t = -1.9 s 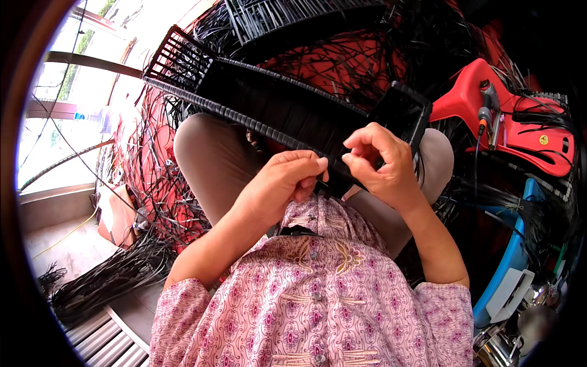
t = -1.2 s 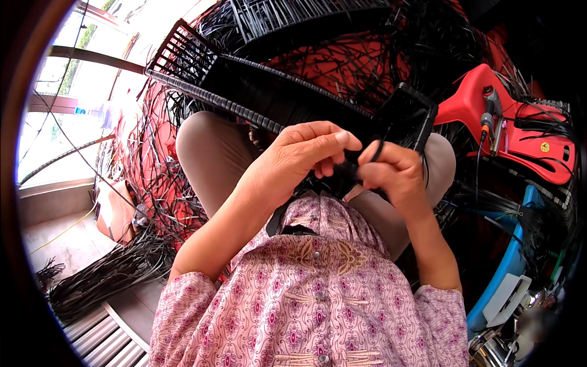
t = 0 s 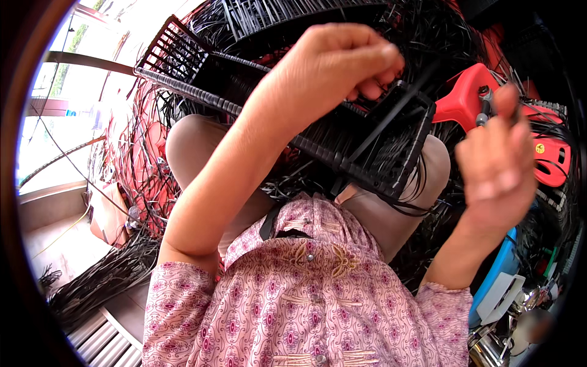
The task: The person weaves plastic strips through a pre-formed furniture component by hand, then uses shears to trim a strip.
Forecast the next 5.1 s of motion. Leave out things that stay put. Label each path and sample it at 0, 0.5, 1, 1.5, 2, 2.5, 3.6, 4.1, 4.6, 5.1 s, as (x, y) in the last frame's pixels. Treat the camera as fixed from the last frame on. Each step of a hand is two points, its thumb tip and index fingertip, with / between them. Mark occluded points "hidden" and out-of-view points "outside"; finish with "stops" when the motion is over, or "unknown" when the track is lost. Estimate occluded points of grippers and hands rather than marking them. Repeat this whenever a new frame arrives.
black woven furniture frame: (284, 106) (292, 99) (284, 95) (281, 103) (279, 103) (283, 102) (295, 99) (289, 94) (277, 95) (276, 100)
black plastic strip: (393, 112) (357, 110) (353, 103) (353, 120) (345, 134) (348, 143) (337, 144) (337, 137) (346, 149) (392, 202)
left hand: (395, 50)/(395, 71) (355, 143)/(339, 140) (344, 117)/(334, 126) (340, 142)/(338, 137) (332, 144)/(335, 136) (328, 160)/(342, 151) (319, 161)/(318, 156) (330, 135)/(325, 127) (331, 136)/(333, 128) (364, 188)/(365, 175)
right hand: (527, 134)/(498, 102) (460, 49)/(454, 31) (345, 186)/(348, 159) (351, 178)/(355, 162) (344, 169)/(346, 157) (347, 158)/(330, 139) (348, 154)/(338, 148) (347, 174)/(346, 156) (360, 180)/(366, 174) (422, 219)/(430, 197)

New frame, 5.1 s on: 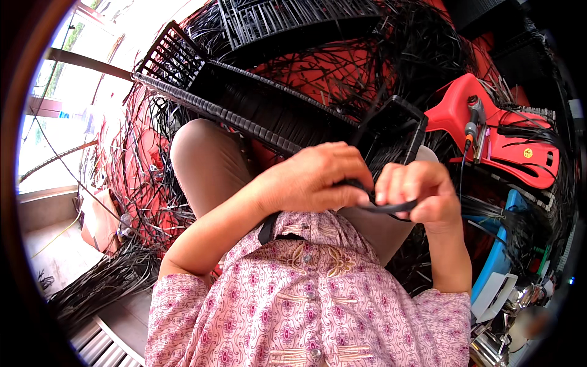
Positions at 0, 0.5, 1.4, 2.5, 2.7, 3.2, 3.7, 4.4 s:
black woven furniture frame: (280, 114) (280, 114) (280, 114) (283, 119) (274, 122) (270, 135) stops
black plastic strip: (389, 208) (485, 158) (365, 87) (326, 130) (324, 140) (322, 140) (325, 143) (341, 171)
left hand: (362, 196)/(363, 184) (313, 150)/(310, 153) outside (314, 106)/(314, 99) (317, 176)/(326, 161) (317, 185)/(333, 174) (315, 188)/(328, 177) (323, 186)/(328, 176)
right hand: (417, 223)/(424, 203) (578, 146)/(577, 146) (341, 147)/(333, 134) (339, 174)/(332, 145) (342, 180)/(328, 144) (344, 173)/(332, 140) (345, 173)/(332, 142) (348, 173)/(338, 155)

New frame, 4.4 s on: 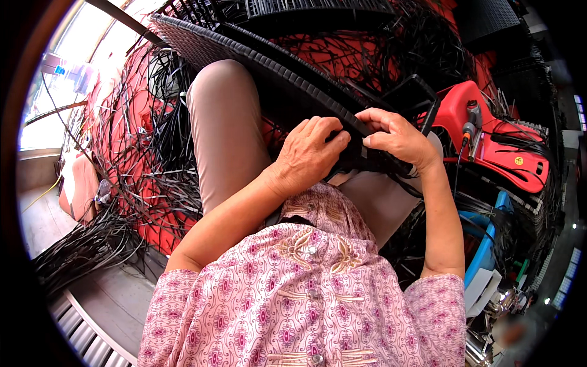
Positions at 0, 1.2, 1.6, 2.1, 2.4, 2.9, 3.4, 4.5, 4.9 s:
black woven furniture frame: (295, 88) (308, 86) (307, 83) (311, 83) (319, 83) (325, 81) (308, 76) (285, 74) (289, 72)
black plastic strip: (358, 136) (351, 158) (350, 158) (354, 155) (356, 153) (353, 143) (355, 143) (364, 147) (365, 115)
left hand: (337, 148)/(347, 137) (340, 159)/(349, 146) (338, 160)/(347, 143) (352, 151)/(350, 141) (350, 152)/(353, 142) (345, 145)/(347, 139) (348, 129)/(349, 123) (366, 93)/(341, 99) (363, 89)/(341, 99)
right hand: (364, 139)/(354, 122) (366, 132)/(351, 116) (362, 135)/(340, 120) (365, 112)/(341, 117) (367, 108)/(341, 111) (368, 136)/(367, 117) (360, 148)/(365, 140) (370, 162)/(370, 178) (393, 98)/(372, 109)

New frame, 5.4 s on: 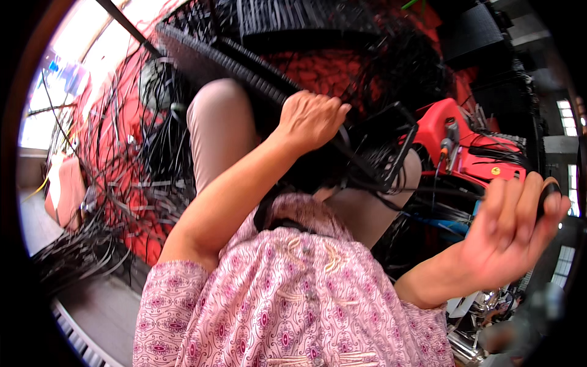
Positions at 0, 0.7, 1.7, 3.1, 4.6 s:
black woven furniture frame: (286, 94) (309, 106) (359, 115) (325, 111) (322, 117)
black plastic strip: (459, 193) (411, 296) (401, 208) (367, 149) (382, 193)
left hand: (347, 110)/(328, 117) (320, 162)/(327, 141) (349, 173)/(359, 150) (363, 150)/(359, 142) (363, 148)/(358, 144)
right hand: (556, 200)/(538, 212) (481, 302)/(483, 302) (417, 224)/(420, 223) (359, 174)/(376, 142) (394, 202)/(400, 200)

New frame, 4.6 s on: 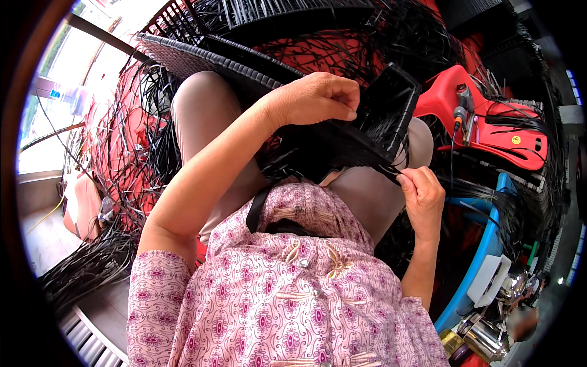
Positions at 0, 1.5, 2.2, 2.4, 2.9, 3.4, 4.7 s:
black woven furniture frame: (283, 84) (261, 82) (265, 78) (267, 78) (267, 81) (268, 84) (264, 79)
black plastic strip: (385, 169) (362, 116) (367, 111) (365, 112) (365, 118) stops
left hand: (351, 118)/(345, 114) (343, 108)/(333, 105) (338, 115)/(334, 107) (323, 131)/(333, 116) (321, 147)/(336, 129) (331, 146)/(333, 132) (336, 156)/(336, 144)
right hand: (400, 178)/(406, 175) (371, 95)/(365, 98) (374, 90)/(370, 90) (373, 92)/(371, 88) (372, 103)/(388, 78) (373, 111)/(384, 94) (373, 106)/(366, 96)

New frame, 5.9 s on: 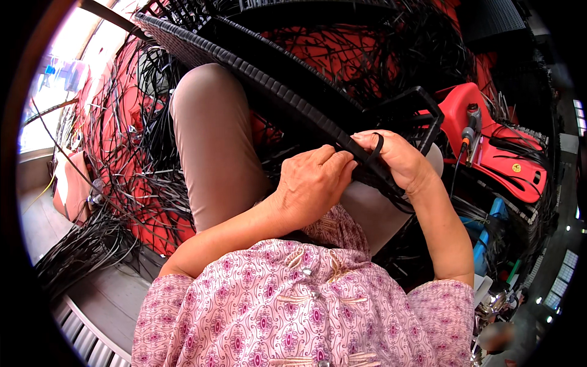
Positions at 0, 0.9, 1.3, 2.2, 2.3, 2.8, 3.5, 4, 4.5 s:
black woven furniture frame: (293, 95) (298, 91) (306, 90) (309, 88) (309, 88) (295, 85) stops
black plastic strip: (377, 147) (361, 147) (355, 151) (356, 174) (356, 174) (375, 130) (374, 132) (352, 153) (357, 146)
left hand: (351, 165)/(349, 158) (343, 171)/(345, 157) (344, 170)/(348, 159) (343, 196)/(349, 195) (343, 197)/(348, 196) (386, 117)/(378, 112) (375, 122)/(378, 115) (339, 167)/(345, 157) (344, 169)/(347, 158)
right hand: (356, 137)/(343, 143) (347, 146)/(338, 140) (344, 152)/(332, 144) (356, 172)/(361, 147) (355, 171)/(362, 146) (362, 153)/(374, 143) (354, 158)/(361, 145) (356, 156)/(347, 137) (363, 144)/(357, 128)

